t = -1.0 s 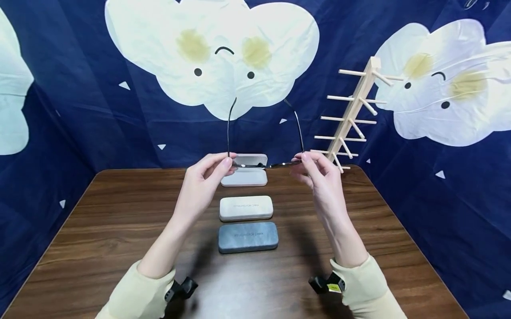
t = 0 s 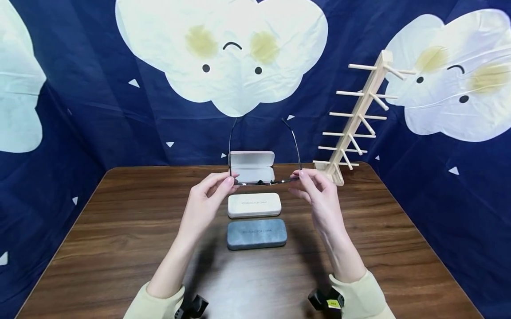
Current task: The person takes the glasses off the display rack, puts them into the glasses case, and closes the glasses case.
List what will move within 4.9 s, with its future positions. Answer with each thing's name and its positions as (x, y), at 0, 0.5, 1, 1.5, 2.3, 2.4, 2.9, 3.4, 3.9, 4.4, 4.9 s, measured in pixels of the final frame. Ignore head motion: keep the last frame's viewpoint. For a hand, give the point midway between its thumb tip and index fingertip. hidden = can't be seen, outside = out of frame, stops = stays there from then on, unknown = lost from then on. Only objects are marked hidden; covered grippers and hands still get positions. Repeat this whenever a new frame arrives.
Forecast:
black sunglasses: (266, 183) (267, 189) (265, 193) (267, 193) (263, 197) (263, 197) (263, 199) stops
left hand: (228, 178) (229, 184) (225, 184) (226, 178) (225, 185) (225, 185) (225, 187) (224, 189) (224, 189) (227, 192) (227, 193)
right hand: (292, 174) (291, 180) (289, 185) (291, 185) (287, 188) (287, 189) (285, 192) stops

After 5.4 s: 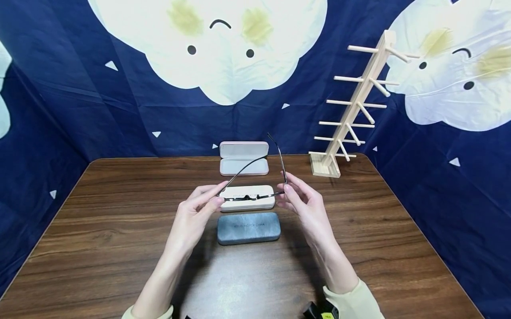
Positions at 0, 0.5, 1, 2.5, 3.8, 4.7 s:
right hand: (277, 180) (275, 182) (274, 183) (271, 189) (267, 195) (264, 189)

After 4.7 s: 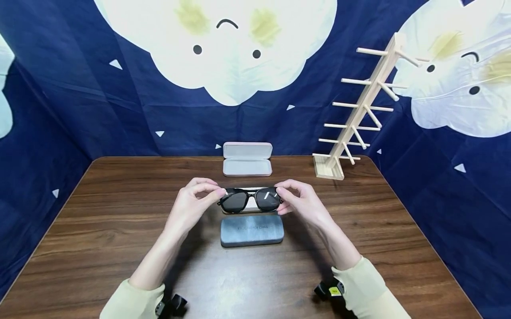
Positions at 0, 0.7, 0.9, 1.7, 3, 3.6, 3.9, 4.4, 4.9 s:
black sunglasses: (251, 198) (250, 180) (248, 176) (248, 165) stops
left hand: (217, 192) (216, 175) (215, 172) (217, 160) (218, 158) (218, 161) stops
right hand: (268, 191) (267, 175) (266, 171) (262, 159) stops

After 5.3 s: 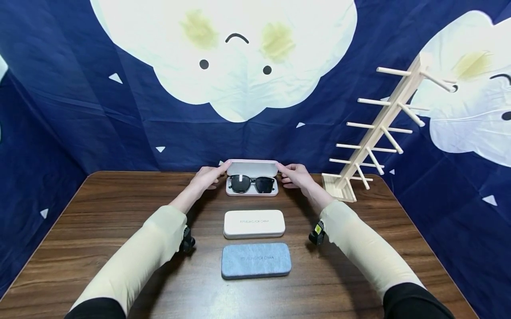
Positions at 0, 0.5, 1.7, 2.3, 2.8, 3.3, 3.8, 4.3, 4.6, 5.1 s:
left hand: (220, 168) (223, 166) (224, 169) (226, 171) (225, 172) (226, 173) (226, 175) (226, 176) (224, 178) (224, 181)
right hand: (272, 168) (271, 165) (266, 170) (266, 172) (266, 174) (266, 175) (266, 176) (265, 178) (266, 179) (264, 184)

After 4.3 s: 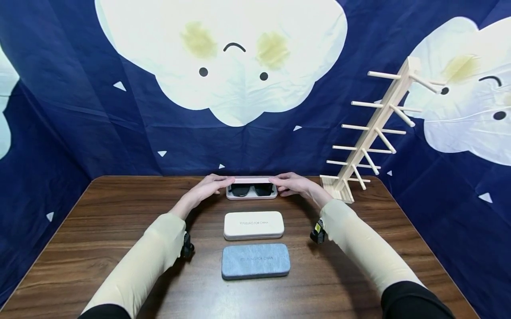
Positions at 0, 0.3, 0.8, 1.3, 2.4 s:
left hand: (226, 179) (224, 180) (224, 183) (225, 187) (221, 188)

